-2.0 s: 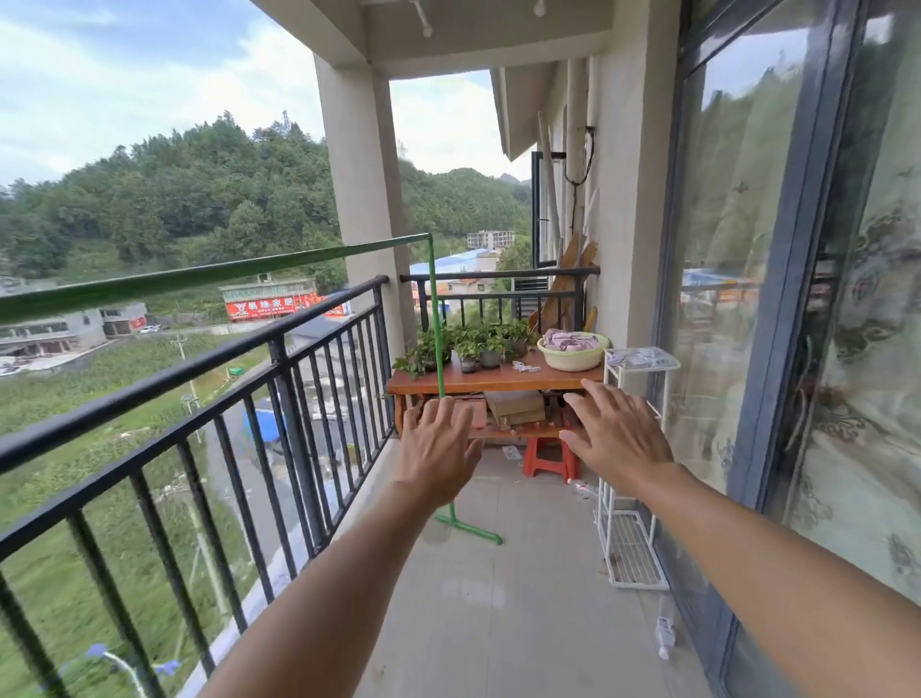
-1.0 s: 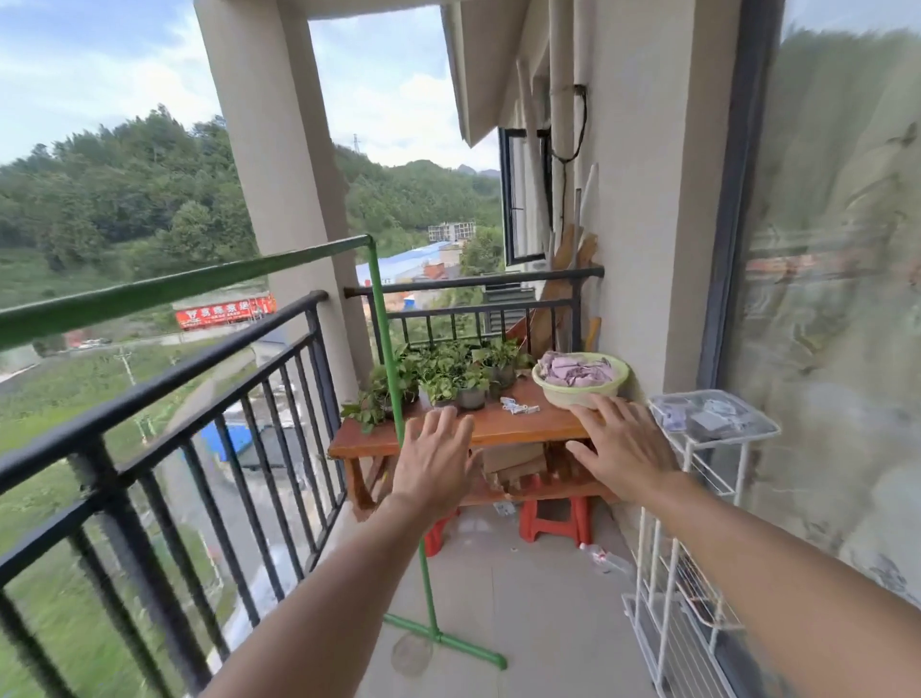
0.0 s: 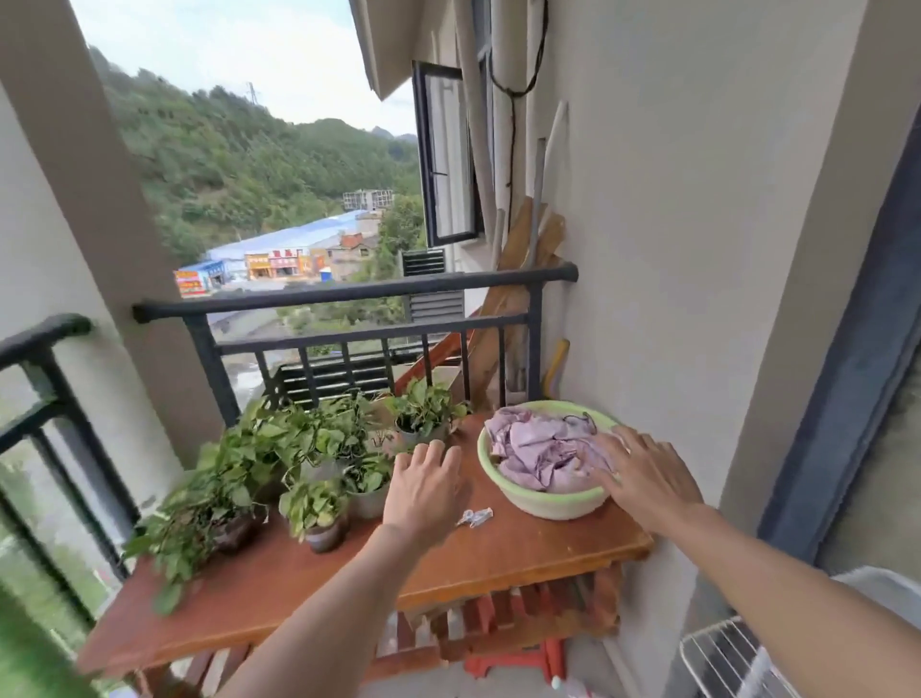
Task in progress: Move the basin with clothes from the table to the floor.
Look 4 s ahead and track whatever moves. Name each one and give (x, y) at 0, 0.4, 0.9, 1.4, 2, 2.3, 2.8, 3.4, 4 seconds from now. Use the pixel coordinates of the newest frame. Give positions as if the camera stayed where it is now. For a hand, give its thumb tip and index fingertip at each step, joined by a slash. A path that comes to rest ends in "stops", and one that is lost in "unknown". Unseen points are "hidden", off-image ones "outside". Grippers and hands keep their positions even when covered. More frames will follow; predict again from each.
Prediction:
light green plastic basin: (553, 463) (553, 463) (553, 466) (551, 469) (426, 408) (374, 432) (356, 596) outside hidden
pink patterned bed sheet: (545, 449) (545, 449) (545, 449) (545, 449) (420, 395) (367, 425) (349, 604) outside hidden
left hand: (470, 476)/(455, 454) (494, 430)/(482, 423) (510, 424)/(493, 417) (504, 435)/(483, 435) (372, 390)/(347, 396) (314, 426)/(272, 440) (312, 661)/outside unknown
right hand: (595, 466)/(593, 438) (606, 431)/(610, 416) (601, 447)/(613, 434) (595, 427)/(618, 422) (456, 358)/(474, 351) (390, 372)/(401, 360) (326, 505)/(324, 479) outside unknown

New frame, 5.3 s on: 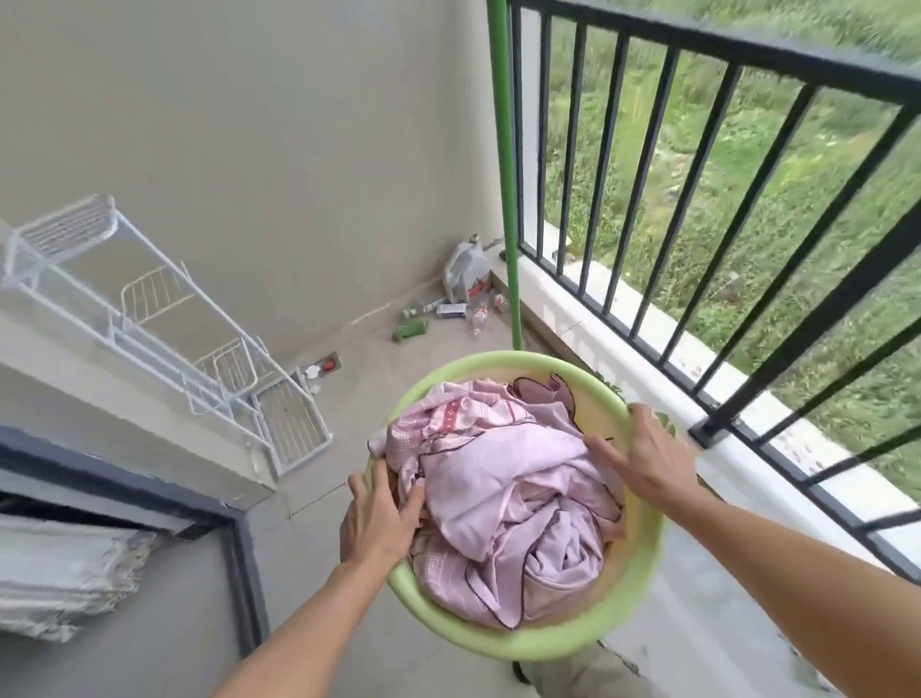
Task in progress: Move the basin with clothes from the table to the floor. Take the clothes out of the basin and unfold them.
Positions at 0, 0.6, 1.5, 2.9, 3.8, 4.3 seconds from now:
light green plastic basin: (521, 504) (511, 405) (519, 393) hidden hidden hidden
pink patterned bed sheet: (502, 498) (506, 408) (511, 396) outside outside outside
left hand: (422, 476)/(390, 461) (464, 388)/(453, 372) (501, 380)/(497, 383) outside outside outside
right hand: (586, 435)/(629, 412) (568, 393)/(604, 395) (534, 391)/(539, 396) outside unknown

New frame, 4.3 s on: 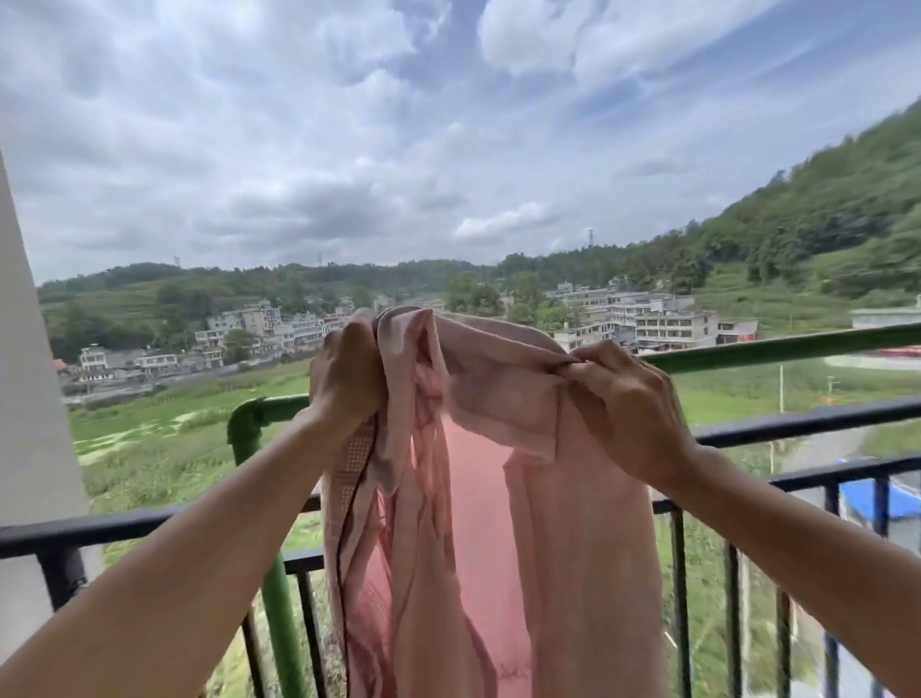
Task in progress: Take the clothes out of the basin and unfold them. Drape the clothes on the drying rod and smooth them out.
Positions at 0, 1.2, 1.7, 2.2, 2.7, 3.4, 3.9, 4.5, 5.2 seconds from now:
pink patterned bed sheet: (492, 511) (557, 495) (593, 462) (579, 498) (604, 446) (583, 508) (620, 475) (563, 480) (528, 460)
left hand: (389, 325)/(383, 335) (539, 350)/(525, 359) (526, 351)/(522, 349) (528, 349)/(512, 358) (523, 346)/(500, 375) (458, 336)/(436, 384) (500, 463)/(431, 423) (353, 296)/(346, 312) (406, 395)/(370, 422)
right hand: (572, 380)/(560, 366) (606, 336)/(594, 328) (595, 255)/(618, 272) (643, 395)/(611, 343) (646, 215)/(656, 229) (518, 413)/(514, 358) (532, 219)/(536, 234) (477, 308)/(477, 269) (494, 238)/(500, 238)

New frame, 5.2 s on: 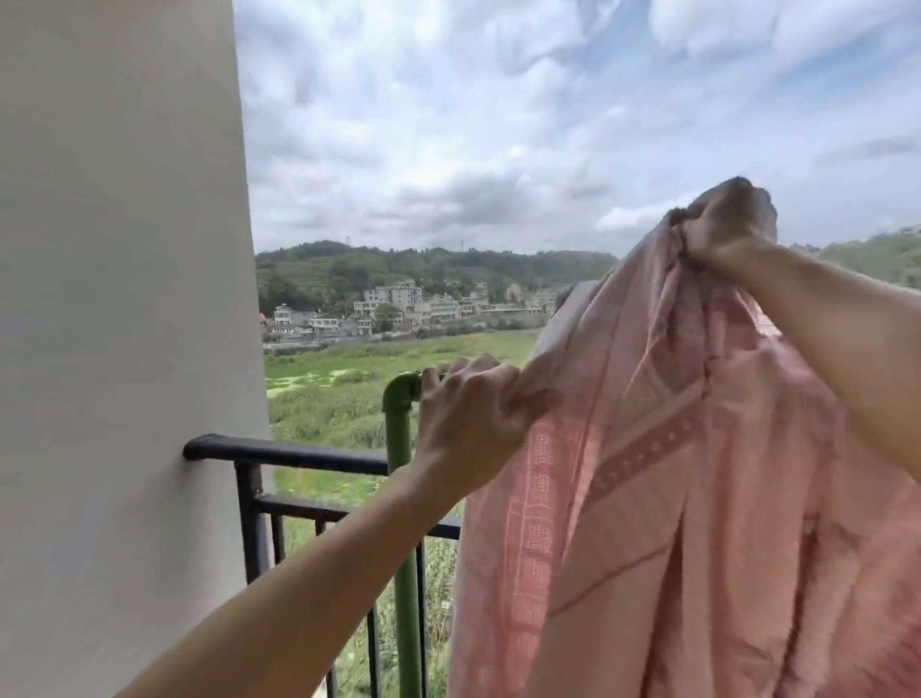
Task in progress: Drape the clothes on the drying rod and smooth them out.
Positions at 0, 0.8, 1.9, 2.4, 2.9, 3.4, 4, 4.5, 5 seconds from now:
pink patterned bed sheet: (684, 489) (667, 509) (645, 489) (659, 520) (622, 513) (640, 542) (622, 480) (649, 493) (635, 493)
left hand: (560, 390)/(517, 412) (492, 330)/(453, 327) (499, 320)/(450, 309) (463, 303)/(459, 330) (450, 309)/(441, 314) (399, 312)/(402, 314) (453, 334)/(431, 298) (441, 291)/(443, 299) (418, 270)/(410, 284)
right hand: (679, 222)/(686, 223) (567, 260)/(572, 266) (623, 229)/(611, 232) (608, 307)/(629, 291) (580, 283)/(576, 298) (588, 314)/(578, 310) (587, 204)/(579, 206) (532, 320)/(524, 253) (599, 263)/(598, 275)

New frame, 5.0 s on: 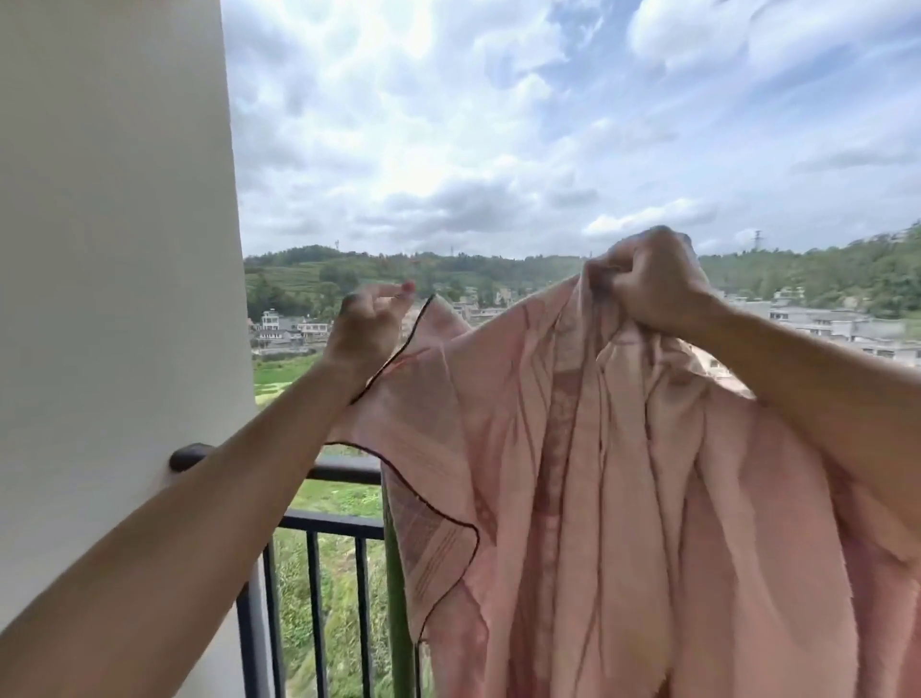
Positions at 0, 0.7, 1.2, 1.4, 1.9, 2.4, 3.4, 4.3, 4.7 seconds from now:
pink patterned bed sheet: (633, 504) (617, 533) (642, 509) (645, 503) (633, 533) (622, 516) (710, 614) outside outside
left hand: (413, 279)/(404, 293) (454, 259)/(442, 264) (461, 349)/(439, 323) (501, 438)/(468, 363) (438, 254)/(427, 262) (479, 339)/(442, 339) (485, 357)/(465, 402) (356, 360)/(362, 372) (371, 441)/(369, 462)
right hand: (594, 272)/(594, 284) (494, 415)/(491, 361) (569, 239)/(597, 261) (613, 226)/(618, 236) (482, 383)/(478, 334) (581, 242)/(595, 245) (714, 369)/(754, 406) (724, 363)/(710, 379) (543, 410)/(567, 393)

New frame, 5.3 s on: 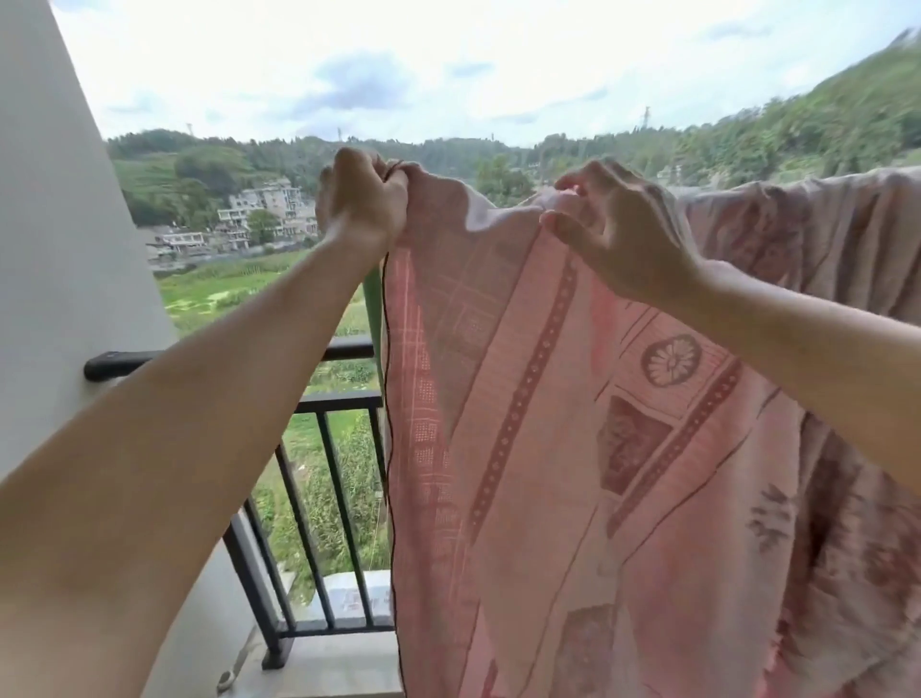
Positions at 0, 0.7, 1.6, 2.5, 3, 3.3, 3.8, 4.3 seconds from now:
pink patterned bed sheet: (648, 439) (638, 384) (704, 323) (725, 331) (660, 398) (658, 427) (617, 435) (591, 432)
left hand: (397, 164)/(396, 185) (579, 190)/(567, 169) (513, 152)/(497, 196) (637, 94)/(614, 139) (481, 193)/(464, 226) (434, 178)/(411, 190) (301, 232)/(302, 232) (195, 269)/(195, 265)
right hand: (543, 215)/(563, 183) (574, 171)/(579, 169) outside (712, 112)/(736, 144) (689, 192)/(693, 192) (565, 214)/(563, 201) (522, 195)/(537, 167) (504, 166)/(531, 154)

